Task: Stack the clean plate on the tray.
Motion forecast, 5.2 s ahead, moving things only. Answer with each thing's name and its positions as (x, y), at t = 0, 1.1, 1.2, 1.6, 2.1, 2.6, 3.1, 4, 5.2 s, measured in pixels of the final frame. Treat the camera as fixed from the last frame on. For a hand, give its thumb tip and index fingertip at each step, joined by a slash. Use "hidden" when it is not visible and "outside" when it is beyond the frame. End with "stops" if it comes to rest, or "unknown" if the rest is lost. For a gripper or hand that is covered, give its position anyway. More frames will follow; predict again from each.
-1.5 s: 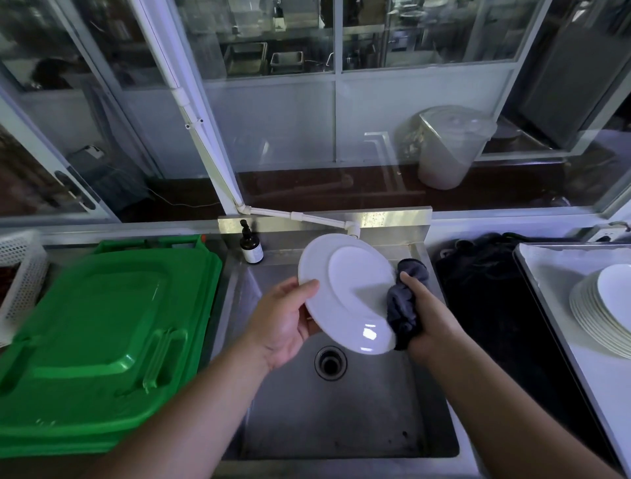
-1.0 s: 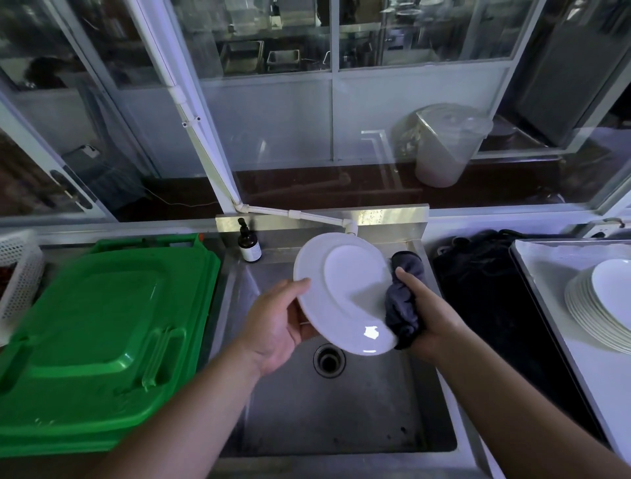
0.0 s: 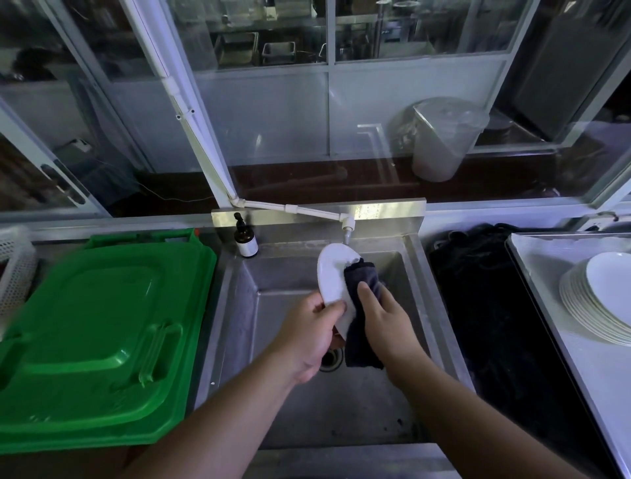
white round plate: (340, 286) (362, 291) (367, 286) (373, 286) (374, 288) (374, 306) (487, 377) outside outside
dark cloth: (361, 313) (377, 303) (380, 304) (408, 299) (430, 313) (440, 354) outside outside outside
left hand: (342, 304)/(352, 302) (364, 318)/(356, 337) (362, 326)/(348, 345) (356, 333)/(369, 298) (356, 339)/(336, 283) (310, 306)/(324, 305) (403, 333)/(413, 334) outside outside
right hand: (364, 283)/(362, 277) (383, 272)/(368, 290) (385, 273)/(369, 290) (410, 233)/(379, 261) (417, 292)/(398, 281) (423, 327)/(410, 311) (588, 405)/(563, 445) outside outside

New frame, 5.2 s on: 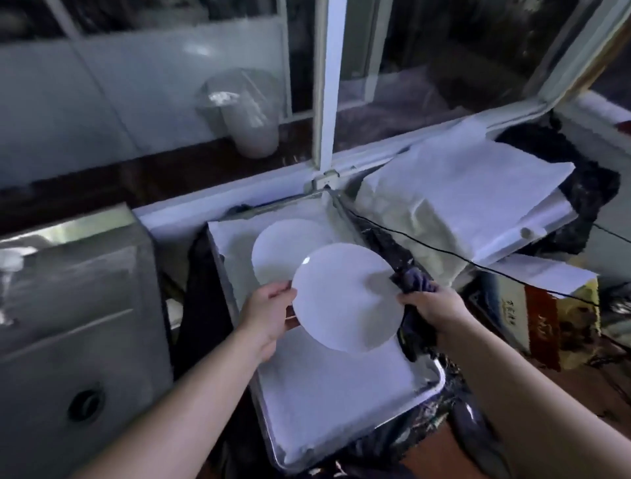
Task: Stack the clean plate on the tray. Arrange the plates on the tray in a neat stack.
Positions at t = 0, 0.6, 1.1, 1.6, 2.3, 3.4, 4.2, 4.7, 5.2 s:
white round plate: (347, 297) (304, 259) (295, 255) stops
dark cloth: (416, 311) (353, 252) (340, 248) (345, 247) (359, 271) (176, 458) outside outside outside
left hand: (295, 292)/(300, 285) (263, 279)/(265, 266) (254, 272)/(265, 271) (254, 276)/(266, 276) (301, 271)/(292, 257) (133, 475)/(124, 468) outside (210, 412)/(208, 385) (267, 329)/(268, 337)
right hand: (394, 302)/(401, 296) (343, 242)/(344, 238) (333, 238)/(335, 232) (333, 238)/(340, 236) (356, 268)/(343, 260) (194, 441)/(200, 427) (182, 470)/(184, 446) (268, 386)/(266, 363) (349, 308)/(345, 310)

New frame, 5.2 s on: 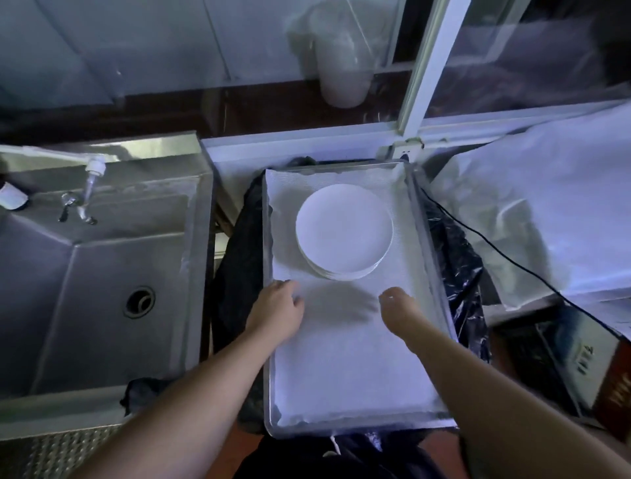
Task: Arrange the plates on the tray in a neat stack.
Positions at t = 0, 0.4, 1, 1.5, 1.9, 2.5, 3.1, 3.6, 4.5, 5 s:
white round plate: (344, 228) (344, 228) (345, 231) (345, 228) (346, 244) (336, 302) (273, 465) outside hidden hidden
stack of white plates: (343, 235) (343, 235) (344, 236) (345, 234) (346, 250) (338, 306) (278, 456) outside hidden hidden
left hand: (294, 296)/(293, 304) (298, 227)/(303, 234) (304, 213)/(312, 222) (311, 216)/(317, 221) (310, 231)/(318, 234) (292, 290)/(302, 287) outside/(219, 470) outside unknown
right hand: (387, 301)/(382, 302) (391, 215)/(387, 224) (370, 216)/(367, 223) (368, 216)/(361, 219) (369, 231)/(364, 236) (363, 284)/(358, 281) (295, 403)/(284, 393) outside unknown

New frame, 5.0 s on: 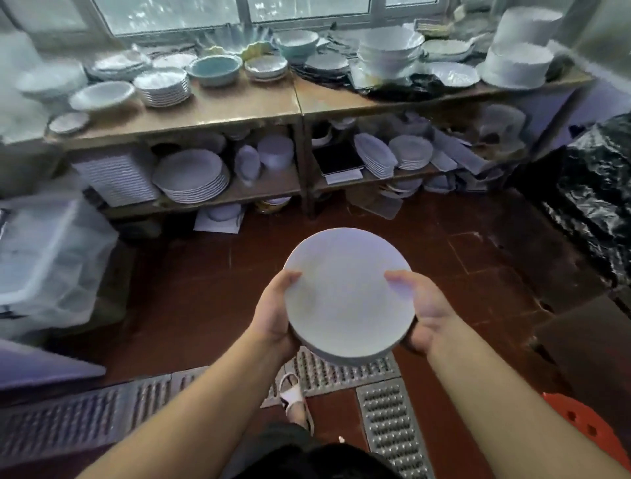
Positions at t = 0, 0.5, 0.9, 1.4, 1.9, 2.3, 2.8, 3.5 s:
white round plate: (349, 292) (287, 192) (285, 145) (282, 94) (262, 76) (262, 70) (259, 76) (256, 86)
stack of white plates: (349, 299) (287, 198) (285, 149) (283, 97) (262, 78) (262, 71) (259, 77) (256, 86)
left hand: (299, 277)/(313, 276) (248, 181)/(262, 183) (254, 134)/(264, 137) (256, 86)/(264, 95) (240, 68)/(248, 75) (243, 61)/(250, 72) (242, 68)/(248, 79) (240, 82)/(246, 87)
right hand: (382, 279)/(365, 277) (312, 179)/(304, 186) (305, 135)/(297, 139) (298, 84)/(292, 88) (275, 69)/(272, 75) (274, 62)/(271, 68) (271, 71)/(268, 76) (265, 78)/(266, 88)

